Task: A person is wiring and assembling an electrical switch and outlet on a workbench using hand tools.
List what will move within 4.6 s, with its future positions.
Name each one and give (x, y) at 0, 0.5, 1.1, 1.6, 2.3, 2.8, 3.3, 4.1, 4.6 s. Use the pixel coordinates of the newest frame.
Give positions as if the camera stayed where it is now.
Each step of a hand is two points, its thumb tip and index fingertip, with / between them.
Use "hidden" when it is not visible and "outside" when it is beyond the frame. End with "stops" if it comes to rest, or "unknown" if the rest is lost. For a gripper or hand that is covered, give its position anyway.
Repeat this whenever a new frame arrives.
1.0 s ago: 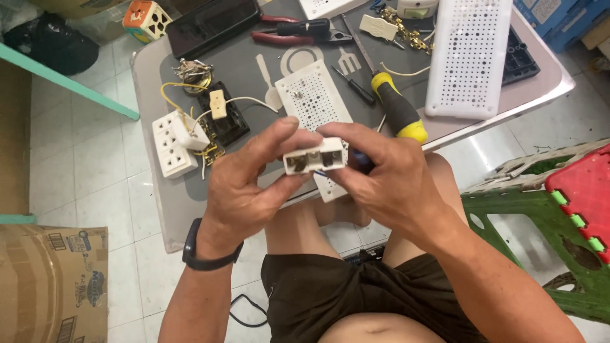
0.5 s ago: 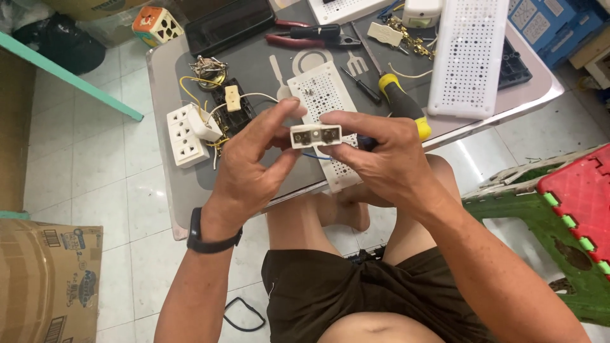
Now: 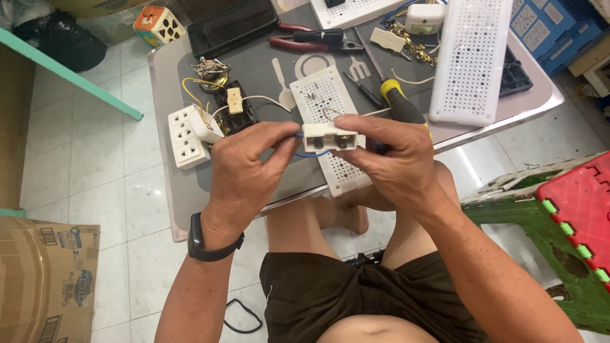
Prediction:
white switch housing with blue and white wires: (330, 139) (338, 137) (341, 135) (333, 142) (331, 142) (343, 154) (354, 142) (326, 167) (168, 67)
small blue-handled screwdriver: (376, 147) (386, 146) (389, 154) (382, 154) (372, 155) (396, 177) (393, 166) (373, 165) (399, 217)
left hand: (294, 137)/(300, 131) (308, 140)/(305, 117) (311, 140)/(302, 107) (321, 156)/(321, 129) (317, 148)/(322, 128) (342, 148)/(350, 149) (325, 165)/(333, 149) (311, 176)/(309, 158) (169, 89)/(157, 71)
right hand: (338, 148)/(340, 120) (345, 145)/(349, 117) (352, 145)/(356, 118) (350, 145)/(348, 125) (337, 160)/(341, 154) (348, 167)/(345, 162) (362, 156)/(353, 136) (338, 169)/(334, 142) (365, 221)/(361, 207)

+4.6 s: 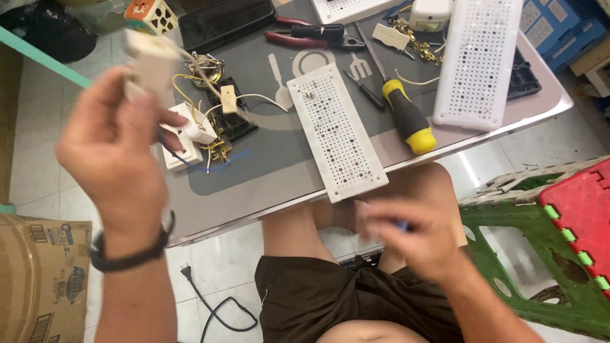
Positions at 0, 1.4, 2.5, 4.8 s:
white switch housing with blue and white wires: (151, 65) (206, 87) (206, 87) hidden
small blue-handled screwdriver: (400, 226) (358, 274) (354, 274) (334, 268)
left hand: (152, 90)/(138, 70) (319, 93)/(319, 95) (302, 104)/(285, 90) (375, 100)/(387, 87)
right hand: (365, 229)/(360, 214) (341, 277)/(335, 280) (339, 276)/(336, 282) (318, 260)/(308, 253)

